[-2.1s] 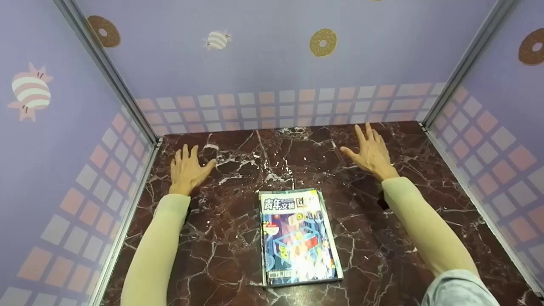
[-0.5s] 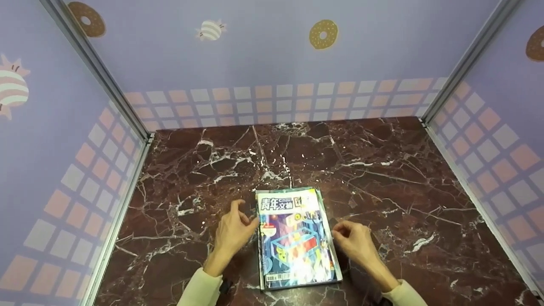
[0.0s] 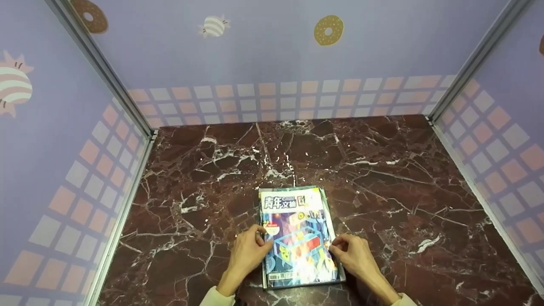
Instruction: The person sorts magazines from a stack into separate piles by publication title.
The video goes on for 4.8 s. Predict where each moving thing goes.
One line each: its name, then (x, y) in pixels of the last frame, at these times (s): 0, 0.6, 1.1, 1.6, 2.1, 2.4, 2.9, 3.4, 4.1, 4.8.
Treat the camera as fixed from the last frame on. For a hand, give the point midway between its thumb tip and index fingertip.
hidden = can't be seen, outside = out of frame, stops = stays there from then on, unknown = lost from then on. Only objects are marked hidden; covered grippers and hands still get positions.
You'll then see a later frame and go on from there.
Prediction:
blue illustrated magazine: (298, 235) (298, 235) (299, 233) (299, 234) (299, 228) (293, 222) (294, 203) (296, 174) (287, 152) (287, 149)
left hand: (266, 234) (267, 247) (272, 247) (272, 254) (274, 249) (271, 241) (269, 225) (272, 197) (266, 172) (264, 166)
right hand: (327, 244) (329, 246) (328, 247) (328, 248) (326, 250) (323, 248) (319, 233) (317, 199) (308, 172) (306, 167)

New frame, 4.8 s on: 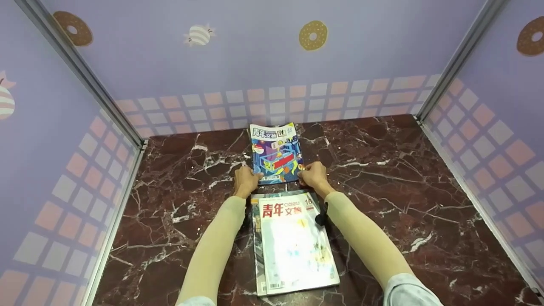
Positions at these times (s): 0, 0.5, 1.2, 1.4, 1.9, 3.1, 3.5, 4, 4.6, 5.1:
left hand: (256, 172) (255, 173) (249, 176) (248, 181) (246, 210) (263, 262) (262, 271) (262, 273) (271, 280) (277, 279)
right hand: (297, 171) (298, 173) (309, 173) (313, 176) (325, 205) (326, 258) (325, 263) (325, 264) (327, 264) (330, 263)

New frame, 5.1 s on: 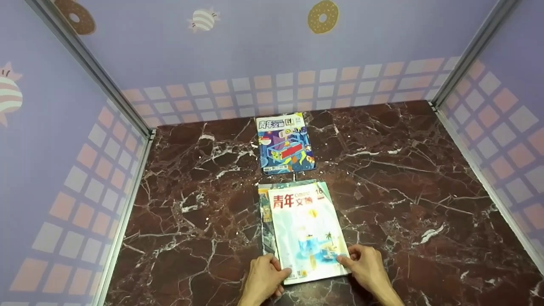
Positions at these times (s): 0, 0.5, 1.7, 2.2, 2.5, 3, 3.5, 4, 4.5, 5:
white magazine with red title and beach picture: (307, 231) (308, 232) (315, 220) (321, 208) (324, 199) (328, 185) (332, 175) (334, 162) (338, 151) (341, 142)
left hand: (284, 268) (288, 267) (292, 256) (296, 242) (299, 231) (302, 213) (308, 202) (312, 189) (314, 176) (319, 163)
right hand: (338, 254) (339, 255) (346, 245) (350, 233) (352, 225) (354, 209) (357, 196) (358, 181) (362, 169) (364, 155)

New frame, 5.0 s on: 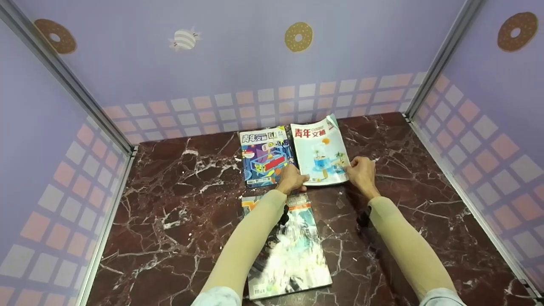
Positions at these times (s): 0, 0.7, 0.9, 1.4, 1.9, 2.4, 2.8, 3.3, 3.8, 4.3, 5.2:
left hand: (301, 174) (306, 171) (307, 170) (306, 171) (304, 171) (302, 164) (301, 170) (290, 193) (280, 217) (278, 250) (258, 277)
right hand: (344, 165) (347, 161) (348, 160) (347, 160) (347, 163) (351, 160) (347, 170) (336, 192) (330, 216) (321, 245) (316, 266)

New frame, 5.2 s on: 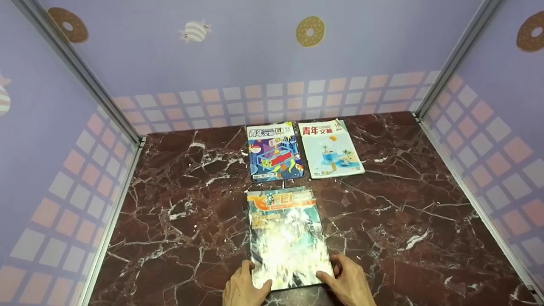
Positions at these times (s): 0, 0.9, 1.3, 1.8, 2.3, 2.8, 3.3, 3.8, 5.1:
dark comic magazine with orange title: (288, 236) (288, 236) (289, 236) (294, 232) (291, 226) (280, 216) (265, 199) (253, 185) (225, 168)
left hand: (261, 271) (260, 266) (261, 266) (263, 260) (263, 253) (253, 243) (239, 226) (226, 212) (200, 190)
right hand: (319, 262) (321, 264) (325, 263) (329, 259) (326, 252) (314, 240) (298, 222) (283, 206) (254, 184)

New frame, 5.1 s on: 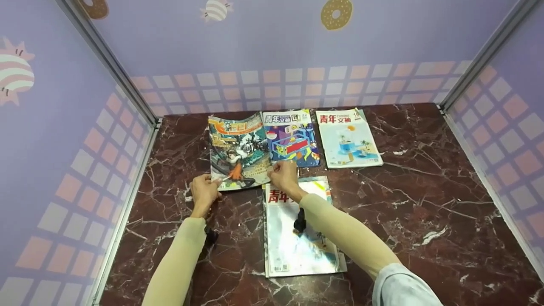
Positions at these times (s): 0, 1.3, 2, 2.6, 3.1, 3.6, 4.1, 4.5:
dark comic magazine with orange title: (241, 153) (233, 144) stops
left hand: (215, 174) (204, 167) (203, 167) (205, 161) (214, 168) (234, 185) (240, 201) (256, 223)
right hand: (269, 170) (255, 164) (256, 162) (258, 162) (273, 169) (298, 184) (323, 208) (329, 235)

